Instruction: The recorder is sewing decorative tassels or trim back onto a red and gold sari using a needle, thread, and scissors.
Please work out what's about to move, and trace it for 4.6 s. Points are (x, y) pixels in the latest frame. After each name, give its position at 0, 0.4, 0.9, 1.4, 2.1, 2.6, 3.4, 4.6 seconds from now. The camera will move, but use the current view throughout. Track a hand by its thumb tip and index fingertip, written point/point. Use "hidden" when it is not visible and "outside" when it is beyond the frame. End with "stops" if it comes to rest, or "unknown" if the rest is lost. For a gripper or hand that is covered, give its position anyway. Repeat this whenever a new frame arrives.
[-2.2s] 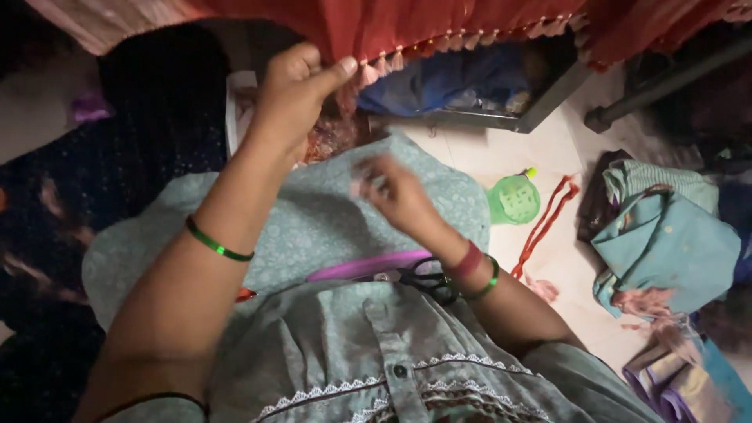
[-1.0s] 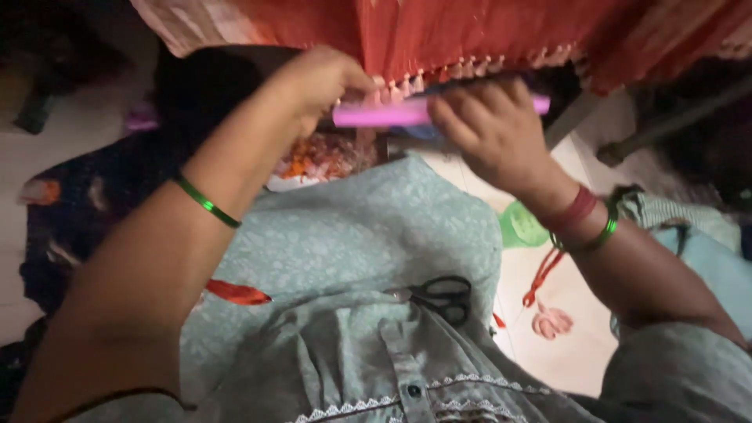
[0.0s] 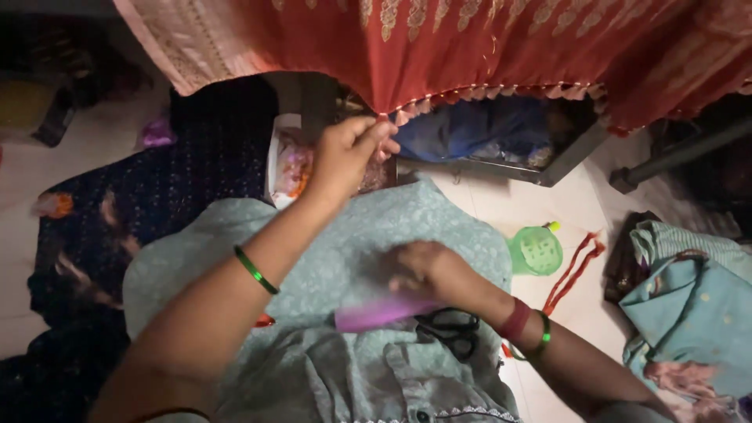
red and gold sari: (423, 45) (414, 44) (407, 38) (414, 42) (412, 32) (408, 42) (404, 52) (439, 20)
pink thread bundle with needle: (385, 143) (377, 152) (382, 146) hidden hidden (369, 156) hidden hidden
left hand: (386, 127)/(393, 135) (376, 154)/(381, 155) (381, 134)/(385, 137) (386, 136)/(385, 133) (384, 132)/(384, 137) (366, 124)/(380, 133) (373, 133)/(382, 140) (365, 129)/(371, 117)
right hand: (396, 287)/(404, 271) (389, 116)/(377, 124) (392, 146)/(382, 134) (395, 145)/(379, 147) (460, 106)/(453, 111) (533, 200)/(518, 190) (371, 189)/(362, 148) (350, 107)/(344, 94)

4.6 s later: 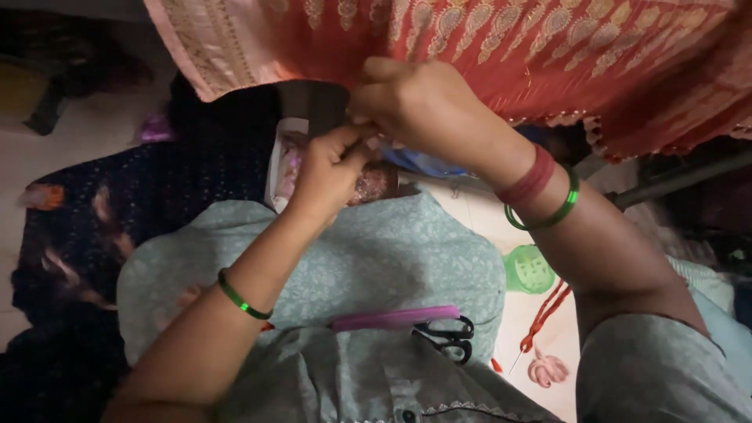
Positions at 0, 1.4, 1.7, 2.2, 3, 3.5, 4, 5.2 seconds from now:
red and gold sari: (458, 47) (522, 94) (518, 96) (430, 95) (430, 84) (432, 79) (425, 77) (442, 80)
left hand: (378, 145)/(385, 133) (378, 127)/(374, 116) (377, 129)/(369, 120) (376, 127)/(376, 122) (391, 135)/(391, 127) (392, 152)/(383, 143) (391, 137)/(385, 146) (391, 146)/(387, 140)
right hand: (370, 125)/(366, 112) (380, 100)/(380, 96) (388, 88)/(383, 86) (410, 158)/(408, 147) (401, 123)/(409, 121) (401, 129)/(399, 136) (401, 132)/(400, 136) (410, 128)/(410, 115)

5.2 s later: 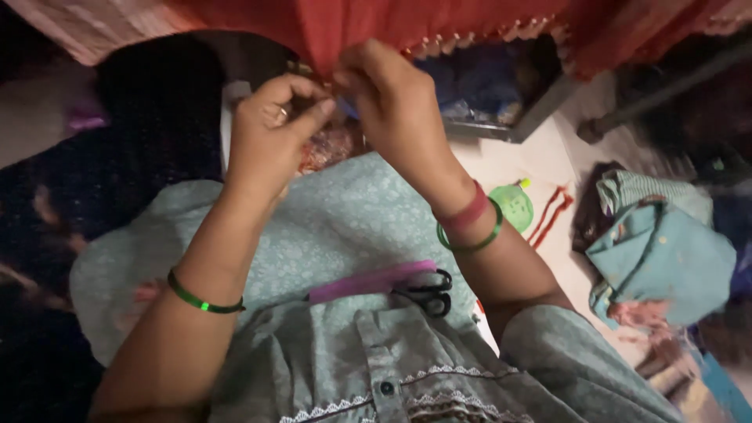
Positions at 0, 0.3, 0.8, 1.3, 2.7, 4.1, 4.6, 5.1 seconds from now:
red and gold sari: (376, 21) (367, 26) (362, 17) (370, 22) (359, 29) (369, 16) (379, 15) (372, 19)
left hand: (334, 107)/(327, 101) (312, 97)/(304, 95) (317, 101)/(314, 98) (327, 134)/(326, 120) (301, 83)/(292, 87) (338, 104)/(334, 100) (344, 108)/(339, 102) (314, 77)/(303, 80)
right hand: (347, 84)/(342, 68) (323, 107)/(308, 75) (334, 103)/(332, 89) (335, 94)/(346, 93) (360, 99)/(343, 89) (351, 117)/(349, 96) (364, 112)/(364, 93) (365, 93)/(374, 100)

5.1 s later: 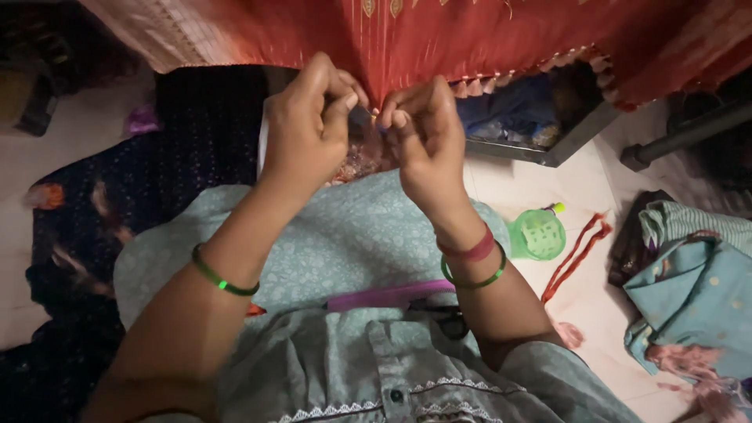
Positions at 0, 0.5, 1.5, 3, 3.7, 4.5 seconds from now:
red and gold sari: (411, 38) (374, 36) (562, 114) (376, 66) (394, 35) (394, 35)
black-handled scissors: (437, 314) (437, 314) (432, 307) (408, 184) (477, 166) (465, 146)
pink thread bundle with needle: (374, 139) (357, 122) hidden (334, 96) (341, 97) (358, 104)
left hand: (350, 90)/(340, 93) (344, 140)/(344, 138) (327, 82)/(322, 82) (309, 105)/(308, 107) (344, 73)/(342, 74) (354, 102)/(363, 102)
right hand: (398, 108)/(406, 115) (360, 177)/(354, 171) (453, 323)/(443, 302) (426, 235)/(440, 226) (482, 216)/(506, 200) (482, 198)/(514, 171)

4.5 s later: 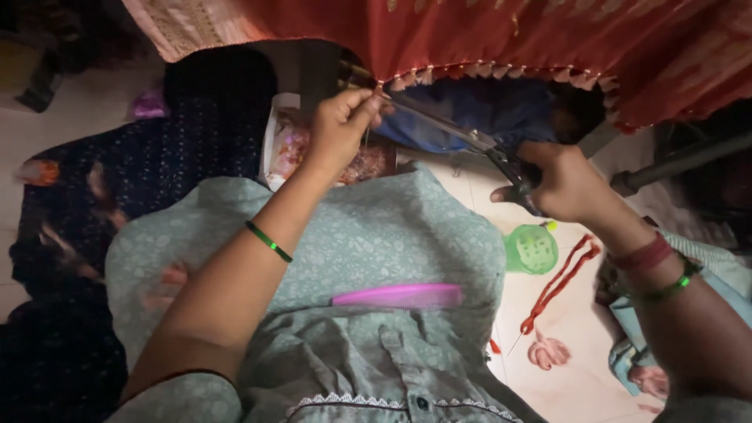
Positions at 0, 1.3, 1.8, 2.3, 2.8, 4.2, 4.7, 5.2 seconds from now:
red and gold sari: (441, 33) (424, 41) (424, 41) (424, 41) (395, 60) hidden hidden hidden
black-handled scissors: (484, 147) (462, 167) (420, 263) stops
red thread bundle with needle: hidden hidden hidden hidden hidden (154, 264) outside (20, 315)
pink thread bundle with needle: (381, 103) (347, 138) (359, 153) (351, 164) (468, 202) (256, 256) (260, 266) (223, 277)
left hand: (378, 101)/(385, 102) (345, 132)/(352, 134) (350, 145)/(361, 147) (343, 157)/(343, 141) (369, 93)/(363, 89) (126, 254)/(122, 248) outside outside
right hand: (495, 199)/(525, 175) (478, 212)/(483, 185) (448, 245)/(434, 229) (375, 196)/(373, 193) (487, 227)/(485, 224) (334, 260)/(333, 251) (297, 265)/(302, 260) (268, 277)/(241, 271)

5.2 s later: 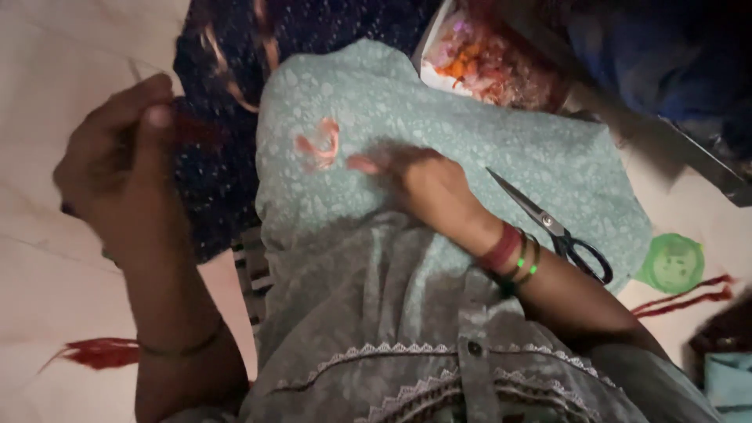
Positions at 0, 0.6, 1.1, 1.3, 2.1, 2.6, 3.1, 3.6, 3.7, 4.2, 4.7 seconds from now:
pink comb: (587, 282) (587, 282) (541, 253) (566, 254) (719, 219) (728, 246) (595, 251) stops
black-handled scissors: (555, 228) (528, 200) (607, 293) (607, 293) (607, 293) (607, 293) (607, 293) (607, 293) (607, 293) (607, 293) hidden
red thread bundle with needle: (192, 127) (203, 155) (460, 89) (538, 82) (603, 201) (596, 217) (626, 178) (640, 139) (634, 146) (651, 155) (612, 143)
pink thread bundle with needle: (367, 163) (299, 170) hidden hidden hidden hidden hidden hidden hidden hidden hidden
left hand: (154, 100)/(150, 90) (195, 111)/(189, 112) (466, 41)/(468, 31) (577, 34)/(576, 26) (553, 206)/(549, 209) (550, 208)/(546, 210) (599, 180)/(607, 172) (690, 24)/(707, 1) (703, 43)/(723, 14) (694, 94)/(718, 15) (694, 86)/(677, 120)
right hand: (392, 176)/(369, 158) (527, 219)/(534, 203) (524, 266)/(518, 246) (519, 288)/(523, 267) (674, 272)/(675, 252) (691, 284)/(707, 273) (640, 193)/(656, 176) (668, 122)/(659, 124) (660, 115)/(652, 118) (679, 126)/(675, 123) (725, 123)/(745, 111)

